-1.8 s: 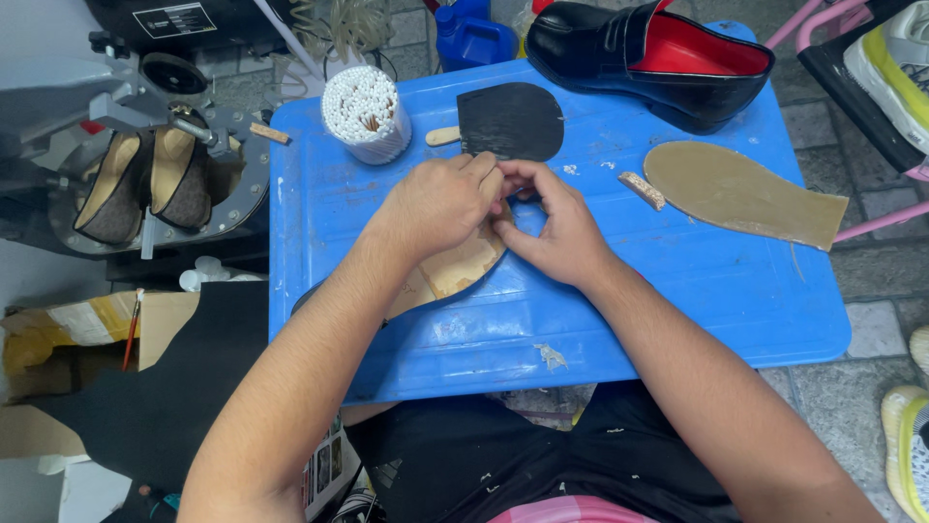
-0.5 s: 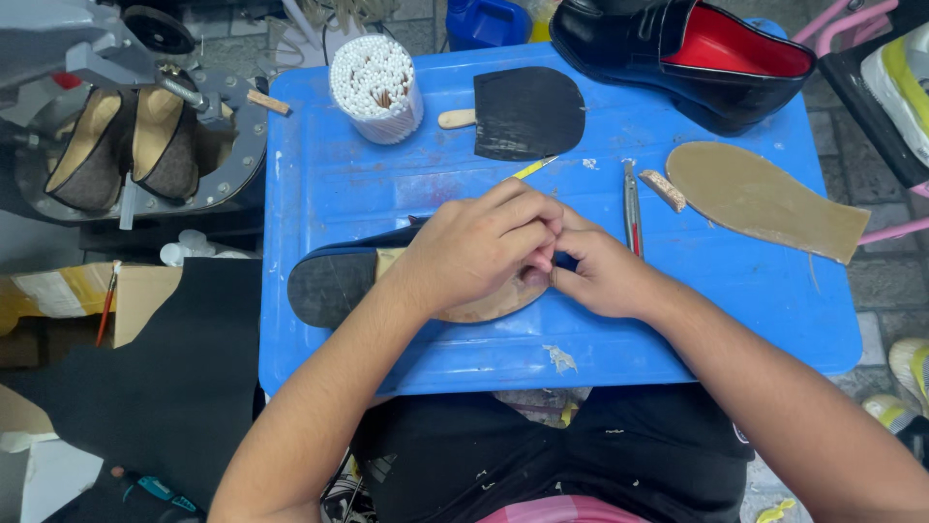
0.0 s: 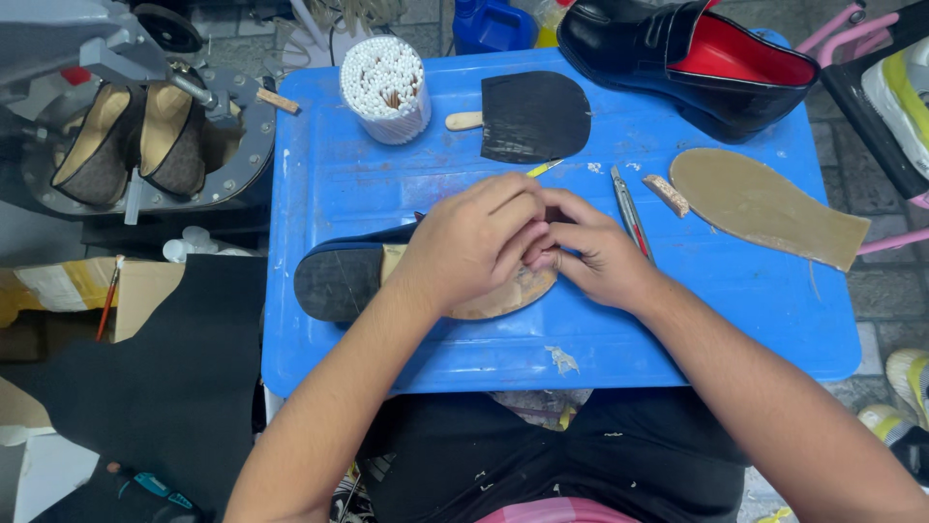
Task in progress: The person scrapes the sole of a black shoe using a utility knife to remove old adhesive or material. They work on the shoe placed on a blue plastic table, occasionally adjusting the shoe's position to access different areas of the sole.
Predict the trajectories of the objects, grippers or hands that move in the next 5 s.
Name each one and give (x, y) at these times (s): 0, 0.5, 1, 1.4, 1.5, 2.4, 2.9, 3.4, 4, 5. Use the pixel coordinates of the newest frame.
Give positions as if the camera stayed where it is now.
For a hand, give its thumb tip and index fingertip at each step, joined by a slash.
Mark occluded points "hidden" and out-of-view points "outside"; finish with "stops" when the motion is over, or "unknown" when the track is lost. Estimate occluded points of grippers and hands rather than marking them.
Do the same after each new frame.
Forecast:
black loafer with worn tan sole: (424, 276) (435, 263) (420, 259) (427, 261) (430, 268) (524, 173) (520, 169) (519, 171) (523, 168) (560, 141)
left hand: (535, 237)/(532, 217) (504, 249)/(523, 204) (482, 259)/(496, 224) (349, 228)/(268, 209) (348, 222)/(315, 208) (554, 276)/(559, 254) (557, 276)/(556, 261) (550, 267)/(552, 254) (556, 261)/(565, 251) (624, 306)/(624, 298)
right hand: (533, 265)/(529, 254) (550, 250)/(546, 246) (556, 233)/(571, 237) (526, 267)/(512, 229) (532, 276)/(514, 240) (569, 210)/(571, 155) (573, 219)/(569, 149) (575, 216)/(569, 149) (580, 214)/(573, 146) (607, 185)/(583, 139)

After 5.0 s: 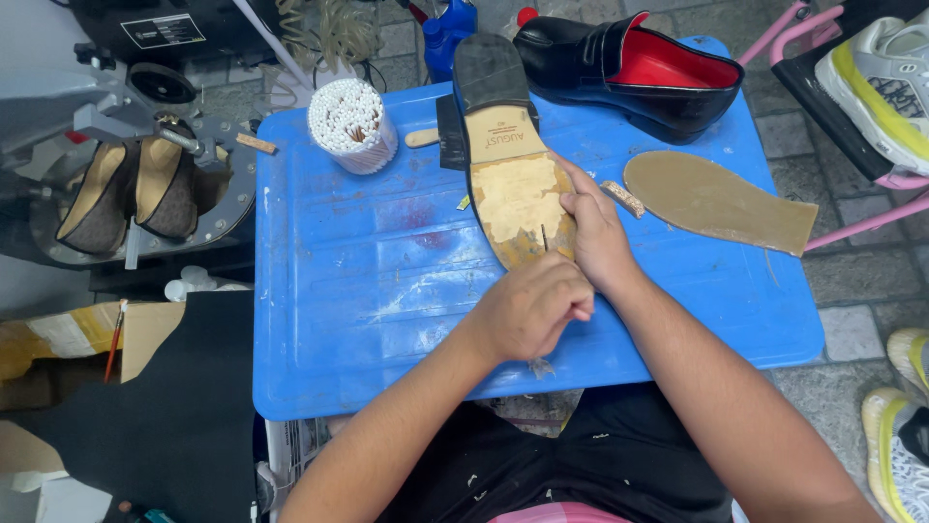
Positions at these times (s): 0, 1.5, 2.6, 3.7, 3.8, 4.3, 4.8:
black loafer with worn tan sole: (514, 160) (469, 189) (472, 192) (466, 195) (468, 193) (472, 205) (465, 225)
red and silver utility knife: (601, 250) (601, 250) (601, 250) (601, 250) (601, 250) (601, 250) (610, 204)
left hand: (586, 313)/(583, 305) (514, 273)/(506, 275) (518, 273)/(505, 268) (509, 278)/(497, 278) (488, 273)/(480, 267) (501, 286)/(550, 173) (517, 285)/(530, 166)
right hand: (567, 196)/(542, 155) (533, 231)/(521, 177) (534, 232)/(522, 179) (538, 237)/(525, 190) (543, 231)/(528, 187) (607, 200)/(587, 183) (610, 208)/(614, 179)

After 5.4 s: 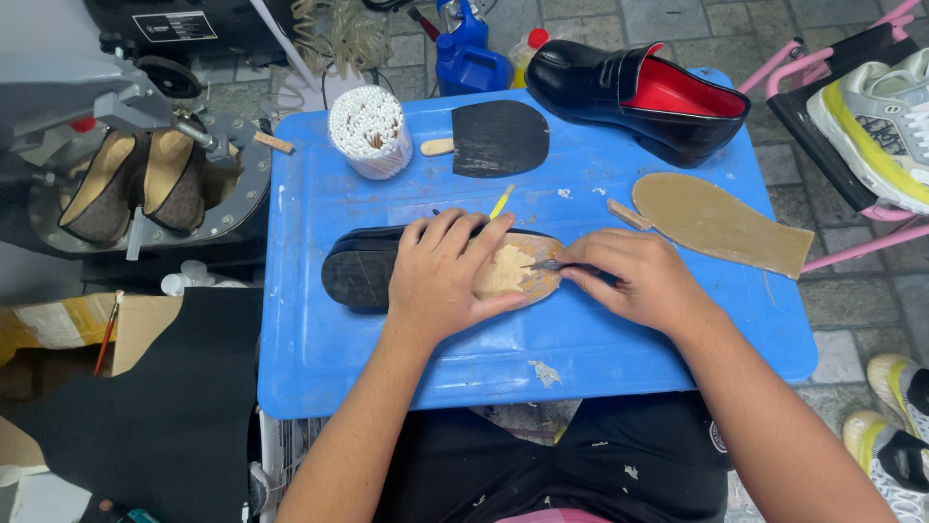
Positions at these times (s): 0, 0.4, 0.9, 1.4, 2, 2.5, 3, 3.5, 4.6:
red and silver utility knife: (588, 270) (586, 272) (578, 276) (611, 240) (644, 243) stops
left hand: (525, 302)/(505, 216) (525, 302)/(505, 218) (531, 308)/(503, 220) (527, 293)/(526, 278) (547, 271)/(546, 237) (541, 279)/(543, 235) (510, 270)/(515, 247) (547, 272)/(542, 242) (503, 257)/(500, 217)
right hand: (567, 277)/(568, 261) (565, 278)/(562, 266) (557, 288)/(556, 274) (583, 243)/(591, 227) (546, 227)/(531, 204) (543, 231)/(528, 217) stops

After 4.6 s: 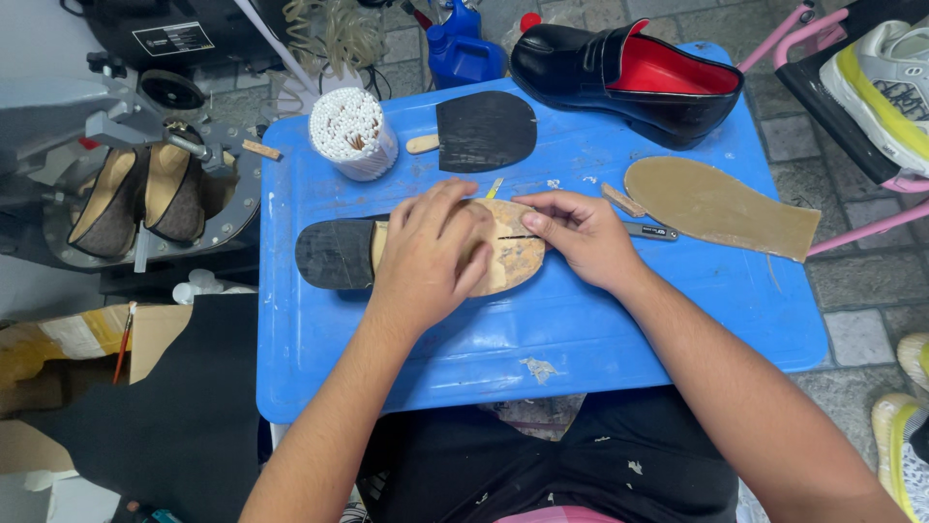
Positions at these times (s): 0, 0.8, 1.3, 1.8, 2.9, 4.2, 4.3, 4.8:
black loafer with worn tan sole: (421, 250) (420, 266) stops
red and silver utility knife: (629, 228) (594, 220) (559, 266) (555, 271) (558, 264) (560, 264) (562, 265) (563, 271)
right hand: (527, 220)/(513, 202) (588, 233)/(590, 211) (549, 274)/(550, 259) (544, 284)/(543, 274) (548, 272)/(553, 266) (544, 273)/(551, 263) (544, 273)/(551, 263) (543, 281)/(550, 271)

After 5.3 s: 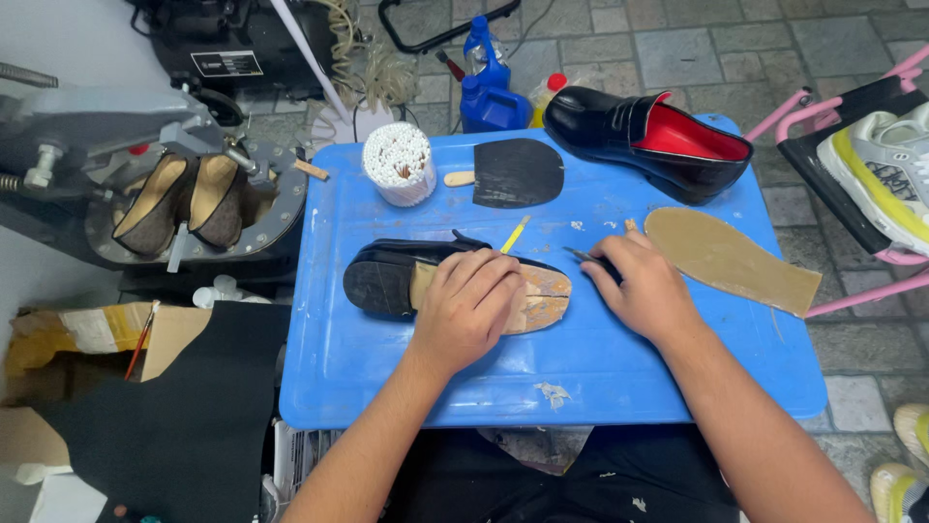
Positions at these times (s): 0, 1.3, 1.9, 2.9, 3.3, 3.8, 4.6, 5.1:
red and silver utility knife: (605, 266) (642, 285) stops
left hand: (512, 292)/(518, 276) (537, 313)/(536, 275) (529, 308)/(527, 288) (536, 304)/(533, 276) (529, 292)/(523, 281) (535, 310)/(533, 295) (538, 305)/(527, 278) (536, 303)/(532, 284)
right hand: (588, 270)/(600, 258) (538, 263)/(524, 243) (541, 260)/(526, 243) (537, 260)/(524, 238) stops

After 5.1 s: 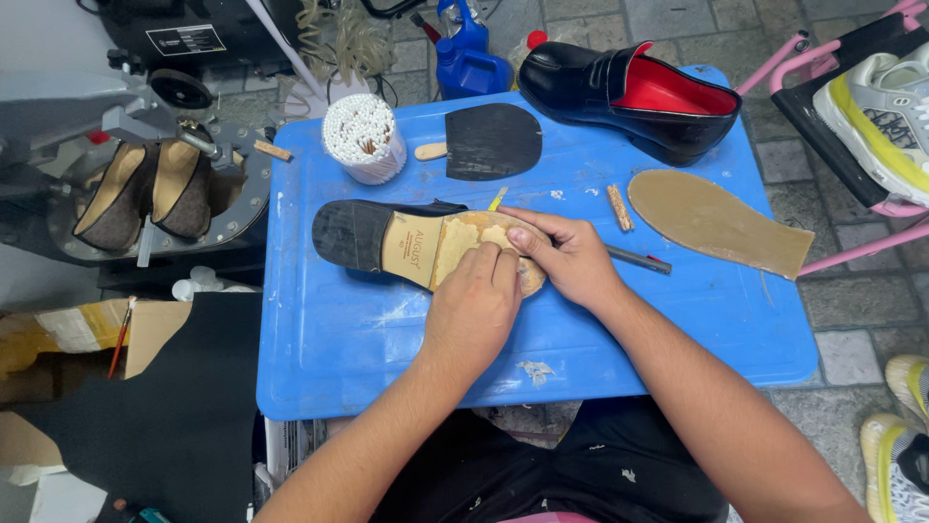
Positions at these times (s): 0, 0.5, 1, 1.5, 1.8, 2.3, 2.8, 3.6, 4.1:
red and silver utility knife: (621, 254) (621, 254) (621, 254) (621, 254) (621, 254) (583, 232) (560, 261) stops
left hand: (516, 281)/(510, 262) (521, 277)/(505, 248) (508, 279)/(501, 270) (507, 283)/(504, 267) (482, 232)/(477, 202) (485, 211)/(481, 205) stops
right hand: (514, 234)/(502, 209) (513, 231)/(499, 210) (513, 233)/(501, 208) (511, 235)/(499, 210) (548, 220)/(540, 205) (573, 239)/(572, 220) (542, 268)/(536, 253) (533, 274)/(526, 254) (542, 270)/(535, 254)

